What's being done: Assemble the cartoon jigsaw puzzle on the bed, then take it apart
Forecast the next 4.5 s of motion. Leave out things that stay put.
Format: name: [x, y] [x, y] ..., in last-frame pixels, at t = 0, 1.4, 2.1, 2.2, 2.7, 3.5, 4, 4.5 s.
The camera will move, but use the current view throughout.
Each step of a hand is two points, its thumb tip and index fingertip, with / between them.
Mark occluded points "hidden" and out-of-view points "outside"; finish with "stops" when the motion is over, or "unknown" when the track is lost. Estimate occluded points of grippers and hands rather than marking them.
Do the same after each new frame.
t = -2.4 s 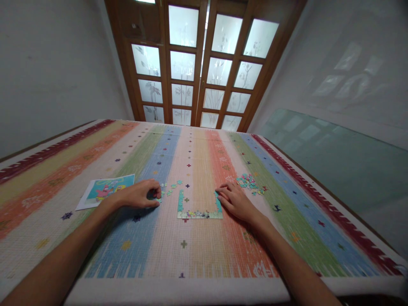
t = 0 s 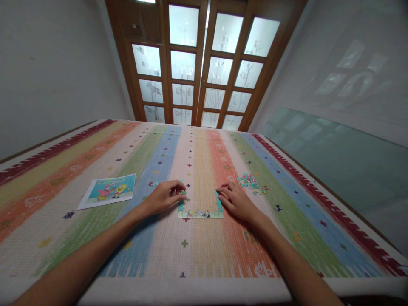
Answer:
left hand: [185, 197]/[184, 194] [187, 200]/[184, 198] [182, 199]/[186, 191] [181, 201]/[186, 189] [178, 202]/[183, 188] [158, 204]/[158, 202] [154, 192]/[161, 186] [155, 187]/[160, 183]

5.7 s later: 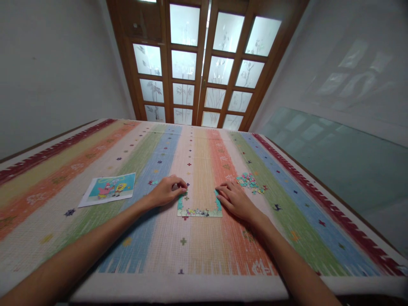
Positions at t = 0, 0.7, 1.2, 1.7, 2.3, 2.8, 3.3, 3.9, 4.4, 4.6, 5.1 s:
green and yellow puzzle piece: [144, 196] [144, 196] [144, 196] [144, 196] [144, 196] [144, 196] [144, 196] [144, 196] [144, 196] [148, 198] [155, 199]
left hand: [185, 190]/[186, 190] [188, 191]/[189, 193] [187, 191]/[188, 193] [181, 190]/[188, 187] [179, 203]/[187, 189] [164, 191]/[170, 185] [161, 202]/[164, 200] [149, 181]/[153, 178] [148, 189]/[151, 188] [145, 201]/[149, 197] [153, 200]/[157, 199]

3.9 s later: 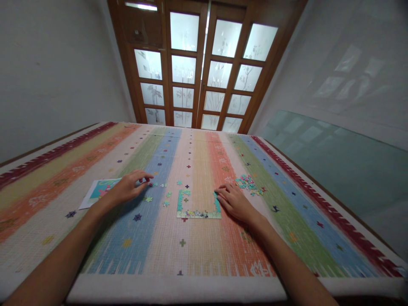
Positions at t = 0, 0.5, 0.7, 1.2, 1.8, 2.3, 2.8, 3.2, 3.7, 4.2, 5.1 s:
green and yellow puzzle piece: [149, 199] [149, 199] [148, 199] [156, 201] [158, 201] [158, 201] [157, 200] [159, 198] [189, 192] stops
left hand: [149, 183]/[153, 180] [148, 191]/[151, 190] [145, 203]/[149, 199] [153, 201]/[157, 201] [154, 199]/[162, 198] [156, 201]/[159, 201] [156, 202]/[158, 201] [158, 199]/[159, 199] [187, 191]/[188, 192] [187, 193]/[192, 193] [182, 188]/[189, 189]

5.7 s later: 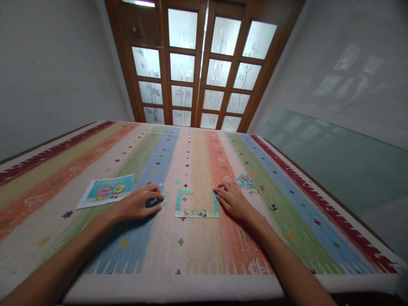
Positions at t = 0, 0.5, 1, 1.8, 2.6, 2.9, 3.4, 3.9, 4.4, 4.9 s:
teal and green puzzle piece: [165, 203] [166, 203] [198, 202] [205, 199] [205, 198] [204, 199] [204, 198] [203, 196] [200, 194] [198, 193]
pale teal puzzle piece: [161, 184] [161, 184] [161, 184] [161, 184] [194, 191] [194, 190] [194, 190] [194, 192] [194, 191] hidden
left hand: [161, 206]/[163, 202] [165, 204]/[162, 204] [194, 203]/[195, 204] [160, 187]/[162, 187] [196, 196]/[198, 193] [198, 195]/[197, 192] [197, 196]/[197, 192] [193, 200]/[197, 199] stops
right hand: [217, 195]/[212, 192] [217, 195]/[212, 192] [212, 196]/[208, 193] [208, 202]/[202, 201] [208, 201]/[204, 201] [208, 202]/[203, 201] [208, 202]/[204, 201] [206, 204]/[201, 203] [203, 204]/[198, 203] [202, 205]/[196, 199]

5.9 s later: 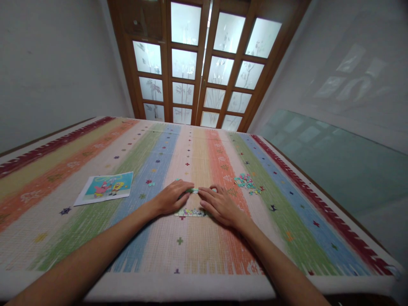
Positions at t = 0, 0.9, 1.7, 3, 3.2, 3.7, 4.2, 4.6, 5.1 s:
teal and yellow puzzle piece: hidden [167, 192] [198, 197] [203, 191] hidden hidden hidden hidden hidden
plain teal puzzle piece: [178, 180] [178, 180] [178, 180] [178, 180] [178, 180] [177, 180] [177, 181] [190, 185] [205, 195]
left hand: [189, 194]/[196, 189] [165, 195]/[167, 191] [198, 197]/[196, 196] [167, 175]/[172, 175] [164, 175]/[168, 175] [175, 183]/[179, 181] [176, 183]/[175, 182] [189, 187]/[192, 184] [190, 194]/[189, 191]
right hand: [202, 203]/[196, 196] [220, 188]/[216, 188] [201, 206]/[198, 197] [204, 199]/[200, 197] [203, 200]/[200, 198] [203, 201]/[199, 198] [205, 200]/[200, 197] [203, 203]/[195, 195] [205, 197]/[202, 194]

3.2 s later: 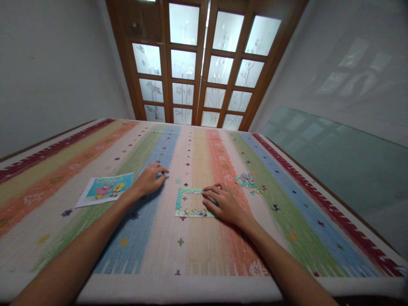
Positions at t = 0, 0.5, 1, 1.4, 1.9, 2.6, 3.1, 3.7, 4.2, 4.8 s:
plain teal puzzle piece: [178, 181] [177, 181] [178, 181] [190, 186] [205, 196] [211, 191] [209, 191] [208, 192] stops
light blue puzzle piece: [152, 185] [152, 185] [152, 185] [152, 185] [152, 185] [153, 185] [179, 186] [194, 188] [198, 191] [199, 193]
left hand: [164, 176]/[168, 175] [175, 184]/[180, 182] [176, 184]/[175, 183] [189, 187]/[192, 184] [191, 194]/[190, 191] [154, 188]/[152, 185] [182, 189]/[177, 185] [195, 191]/[193, 189] [197, 192]/[197, 191] [201, 196]/[203, 192]
right hand: [204, 201]/[201, 198] [204, 202]/[200, 199] [206, 200]/[201, 197] [203, 203]/[195, 196] [206, 197]/[203, 195] [214, 189]/[210, 186] [210, 192]/[206, 192] [208, 193]/[205, 194] [208, 193]/[205, 193] [207, 194]/[204, 189]

